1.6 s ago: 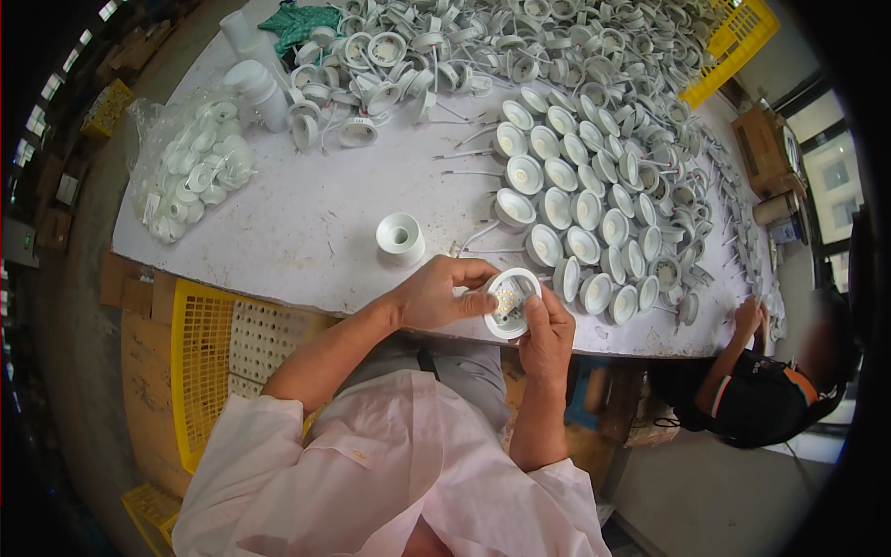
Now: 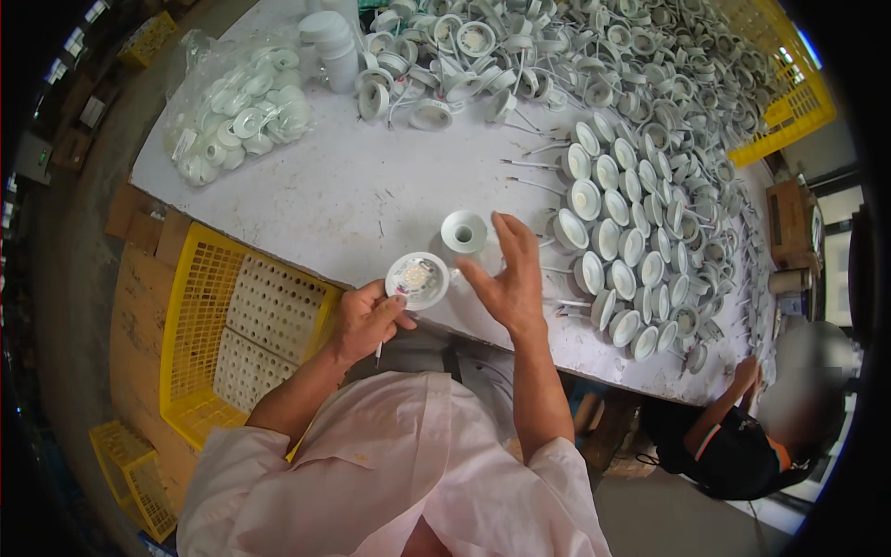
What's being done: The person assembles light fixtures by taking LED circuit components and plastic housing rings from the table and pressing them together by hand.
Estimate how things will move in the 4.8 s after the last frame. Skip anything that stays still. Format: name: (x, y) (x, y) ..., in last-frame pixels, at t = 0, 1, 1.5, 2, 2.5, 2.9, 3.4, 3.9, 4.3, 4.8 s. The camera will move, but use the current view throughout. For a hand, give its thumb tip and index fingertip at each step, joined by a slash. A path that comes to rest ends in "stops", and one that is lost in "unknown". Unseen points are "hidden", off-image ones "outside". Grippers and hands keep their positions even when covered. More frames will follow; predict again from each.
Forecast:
white LED lamp housing with wire: (418, 280) (422, 257) (442, 273) (456, 280) (456, 284) (459, 286) (467, 288) (482, 204) (519, 172) (542, 186)
white plastic reflector ring: (464, 231) (466, 254) (443, 271) (456, 278) (455, 282) (458, 284) (466, 286) (480, 202) (518, 172) (540, 186)
left hand: (400, 301)/(411, 295) (411, 276)/(422, 270) (426, 285)/(431, 294) (441, 292)/(448, 283) (435, 290)/(437, 281) (444, 291)/(447, 288) (450, 301)/(451, 293) (452, 210)/(453, 203) (501, 170)/(495, 172) (522, 183)/(509, 183)
right hand: (466, 260)/(496, 217) (455, 285)/(482, 233) (446, 303)/(468, 246) (473, 280)/(476, 266) (469, 281)/(478, 276) (475, 284)/(483, 280) (483, 287)/(489, 281) (510, 295)/(524, 280) (513, 317)/(520, 312) (505, 316)/(508, 315)

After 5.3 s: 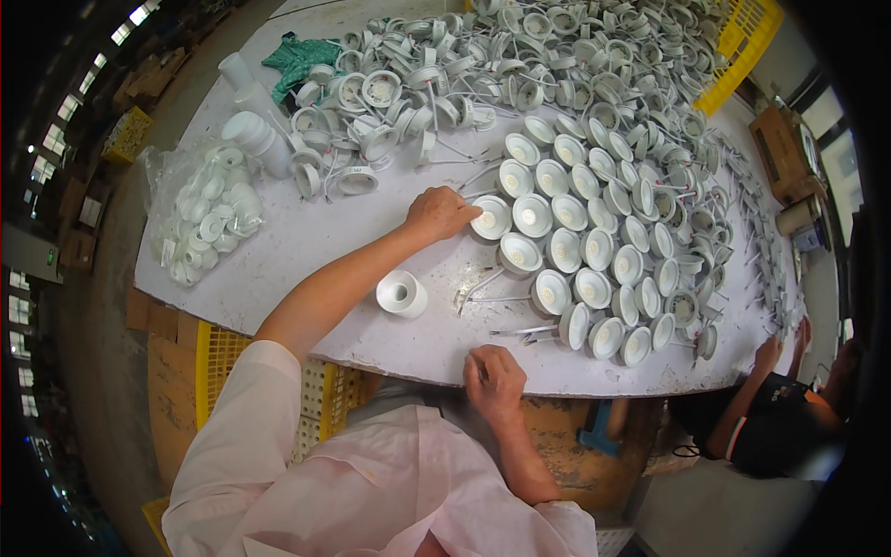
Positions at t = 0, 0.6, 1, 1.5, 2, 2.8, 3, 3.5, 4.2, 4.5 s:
white LED lamp housing with wire: (422, 148) (422, 148) (422, 148) (422, 148) (422, 148) (422, 148) (422, 148) (416, 119) (489, 329) (496, 338)
white plastic reflector ring: (398, 291) (398, 291) (398, 291) (373, 297) (372, 295) (457, 303) (492, 304) (518, 295) (507, 336) (496, 339)
left hand: (478, 215)/(461, 220) (360, 280)/(381, 275) (364, 286)/(385, 284) (344, 288)/(366, 287) (339, 291)/(354, 289) (430, 200)/(434, 185) (433, 163)/(437, 149) (431, 152)/(429, 149) (459, 314)/(480, 309) (466, 321)/(488, 318)
right hand: (471, 360)/(476, 354) (417, 329)/(441, 277) (400, 329)/(416, 276) (375, 317)/(392, 269) (372, 319)/(386, 276) (473, 296)/(470, 298) (505, 299)/(502, 292) (523, 290)/(517, 289) (514, 336)/(525, 325) (510, 340)/(526, 324)

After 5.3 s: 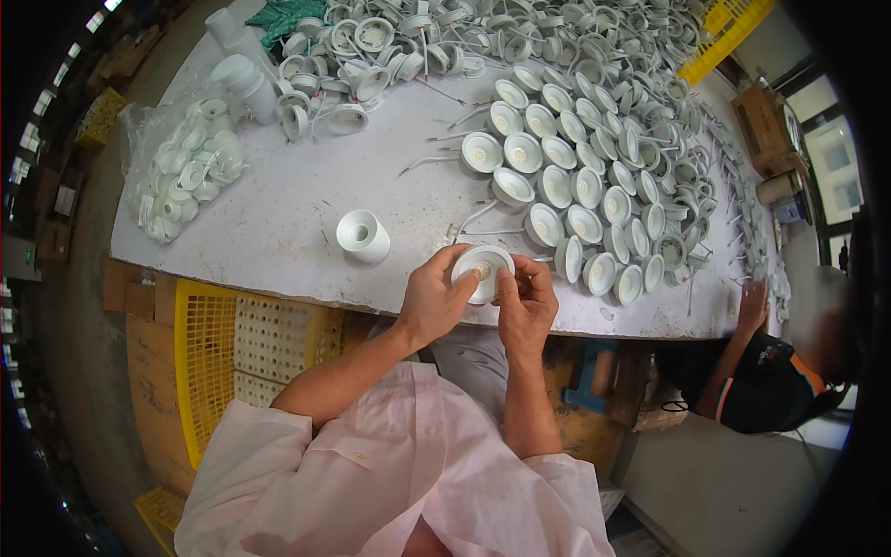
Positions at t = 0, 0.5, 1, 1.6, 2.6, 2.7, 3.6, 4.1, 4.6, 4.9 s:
white LED lamp housing with wire: (483, 273) (480, 274) (479, 290) (486, 293) (538, 288) stops
white plastic reflector ring: (483, 274) (480, 274) (480, 288) (486, 293) (538, 288) stops
white LED lamp housing with wire: (347, 118) (347, 118) (347, 118) (347, 118) (347, 118) (347, 118) (347, 118) (350, 119) (330, 145) (283, 188)
left hand: (476, 275)/(471, 251) (464, 276)/(466, 252) (452, 301)/(452, 271) (462, 304)/(465, 302) (520, 293)/(504, 290) (519, 292)/(505, 288) (319, 268)/(324, 268) (342, 121)/(334, 111) (321, 142)/(314, 138) (280, 188)/(284, 192)
right hand: (499, 276)/(506, 261) (495, 273)/(503, 262) (494, 286)/(501, 278) (502, 290)/(510, 283) (554, 294)/(559, 290) (555, 294)/(559, 290) (368, 265)/(387, 203) (358, 257)/(373, 208) (358, 256)/(369, 210) (368, 248)/(383, 204)

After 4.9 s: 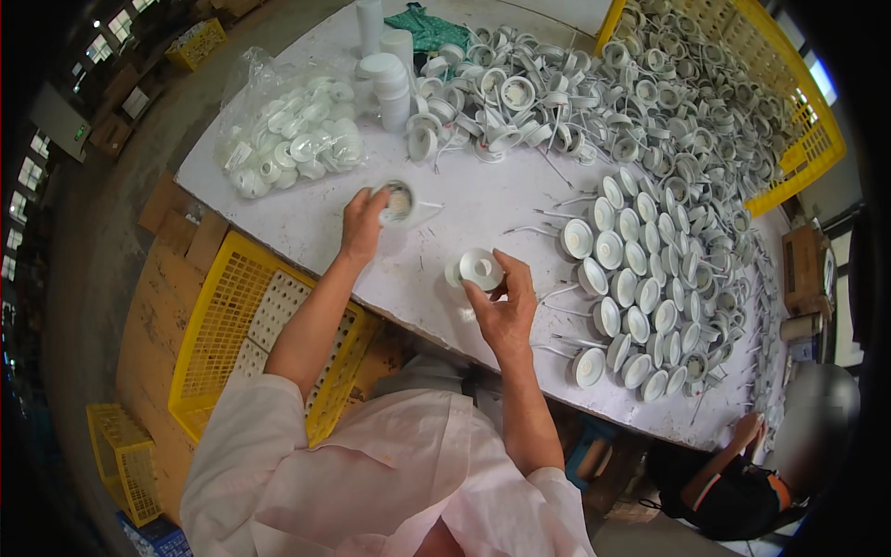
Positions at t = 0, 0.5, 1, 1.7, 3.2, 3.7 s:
white LED lamp housing with wire: (395, 202) (354, 293) (489, 358) (518, 340) (517, 327) (512, 332)
white plastic reflector ring: (480, 269) (517, 300) (524, 361) (547, 343) (519, 331) (513, 332)
left hand: (390, 200)/(390, 204) (325, 276)/(358, 264) (482, 337)/(483, 345) (523, 377)/(518, 339) (511, 349)/(506, 323) (499, 338)/(500, 325)
right hand: (464, 291)/(492, 258) (499, 314)/(528, 289) (529, 355)/(534, 343) (555, 339)/(555, 334) (525, 331)/(534, 322) (519, 328)/(527, 322)

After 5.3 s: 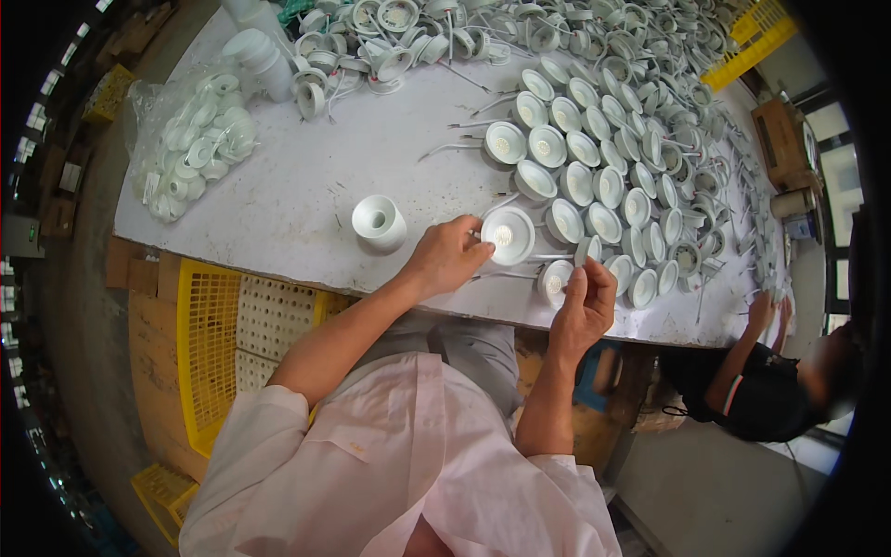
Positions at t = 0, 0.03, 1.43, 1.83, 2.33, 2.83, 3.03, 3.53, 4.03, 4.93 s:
white LED lamp housing with wire: (507, 235) (511, 231) (545, 249) stops
white plastic reflector ring: (507, 235) (511, 231) (545, 249) stops
white LED lamp housing with wire: (434, 49) (434, 49) (434, 49) (434, 49) (434, 49) (412, 77) (443, 71) (499, 179) (442, 316) (455, 306)
left hand: (488, 251)/(479, 236) (492, 245)/(482, 230) (530, 253)/(518, 244) (493, 263)/(491, 246) (370, 261)/(366, 259) (367, 263)/(369, 259) (362, 261)/(366, 260) (432, 236)/(424, 182) (418, 333)/(431, 310) (433, 335)/(442, 319)
right hand: (568, 275)/(581, 263) (578, 276)/(589, 265) (576, 277)/(584, 260) (588, 262)/(597, 242) (418, 89)/(434, 62) (394, 89)/(431, 54) (420, 85)/(468, 52) (471, 219)/(531, 131) (465, 334)/(441, 299) (454, 357)/(478, 274)

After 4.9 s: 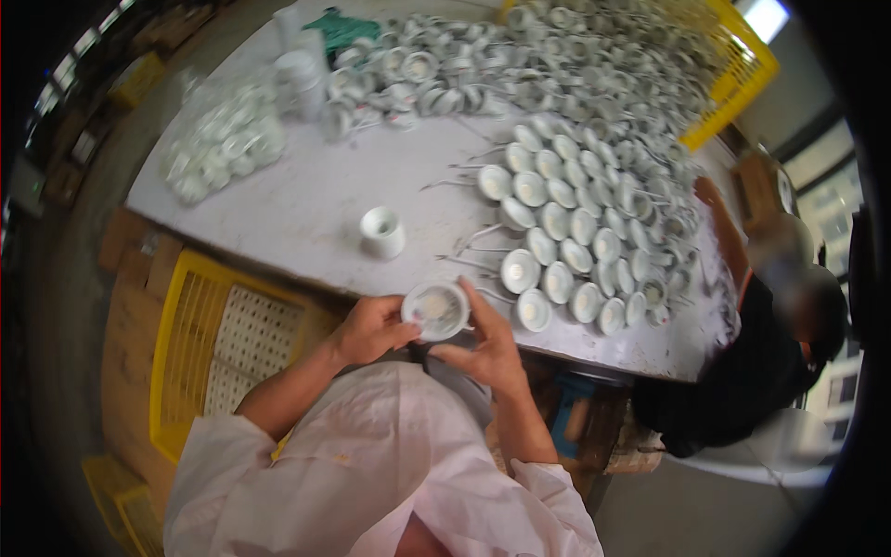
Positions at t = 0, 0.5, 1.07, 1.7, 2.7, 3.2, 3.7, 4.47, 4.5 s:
white LED lamp housing with wire: (436, 309) (429, 293) (388, 291) (343, 262) (376, 248) (388, 262) (394, 271) stops
white plastic reflector ring: (379, 224) (379, 224) (379, 224) (381, 228) (389, 238) (382, 257) (389, 267) stops
left hand: (415, 330)/(423, 321) (413, 311)/(416, 302) (370, 309)/(377, 298) (331, 279)/(338, 273) (360, 264)/(369, 261) (372, 272)/(379, 282) (370, 280)/(374, 278) (381, 281)/(383, 281) (381, 281)/(383, 281)
right hand: (432, 352)/(458, 281) (424, 307)/(436, 268) (388, 288)/(388, 262) (374, 249)/(393, 210) (385, 264)/(400, 213) (377, 291)/(383, 225) (401, 266)/(401, 251) (396, 284)/(407, 231) (392, 289)/(400, 229)

